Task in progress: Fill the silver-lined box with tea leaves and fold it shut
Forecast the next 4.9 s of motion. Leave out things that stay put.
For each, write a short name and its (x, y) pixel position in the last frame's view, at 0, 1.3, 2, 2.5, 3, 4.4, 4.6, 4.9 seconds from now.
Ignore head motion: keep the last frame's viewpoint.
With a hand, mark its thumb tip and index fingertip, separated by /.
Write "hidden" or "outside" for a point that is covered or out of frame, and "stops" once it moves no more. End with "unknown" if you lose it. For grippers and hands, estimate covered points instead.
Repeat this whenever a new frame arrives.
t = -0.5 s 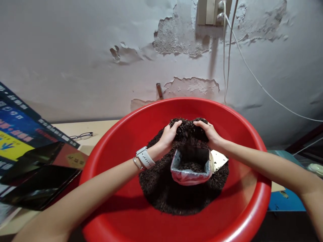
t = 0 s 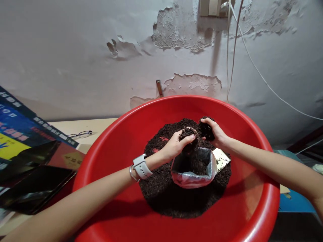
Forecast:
left hand: (197, 136)/(196, 137) (202, 152)/(202, 149) (203, 153)/(201, 151) stops
right hand: (201, 120)/(202, 123) (198, 126)/(198, 130) (218, 133)/(220, 131) (226, 145)/(225, 139) (222, 153)/(220, 147) unknown

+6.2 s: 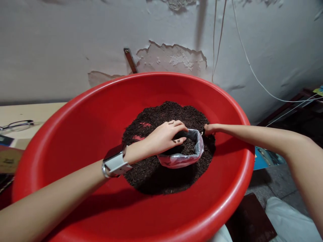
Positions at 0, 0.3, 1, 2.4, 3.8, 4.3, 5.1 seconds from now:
gold metal tea scoop: hidden (207, 128) (182, 100) (205, 125) (205, 131) stops
left hand: (185, 138)/(187, 134) (181, 126)/(182, 124) (164, 109)/(181, 115) (178, 127)/(179, 118) (170, 104)/(168, 101) (188, 122)/(188, 122) (160, 107)/(162, 109)

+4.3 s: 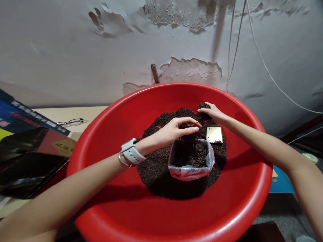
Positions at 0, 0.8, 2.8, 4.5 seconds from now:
translucent plastic liner bag: (191, 161) (191, 161) (191, 161) (189, 146)
left hand: (199, 129)/(200, 129) (175, 113)/(176, 115) unknown
right hand: (197, 110)/(201, 108) (192, 138)/(184, 130) (193, 139)/(194, 145) (229, 127)/(223, 118)

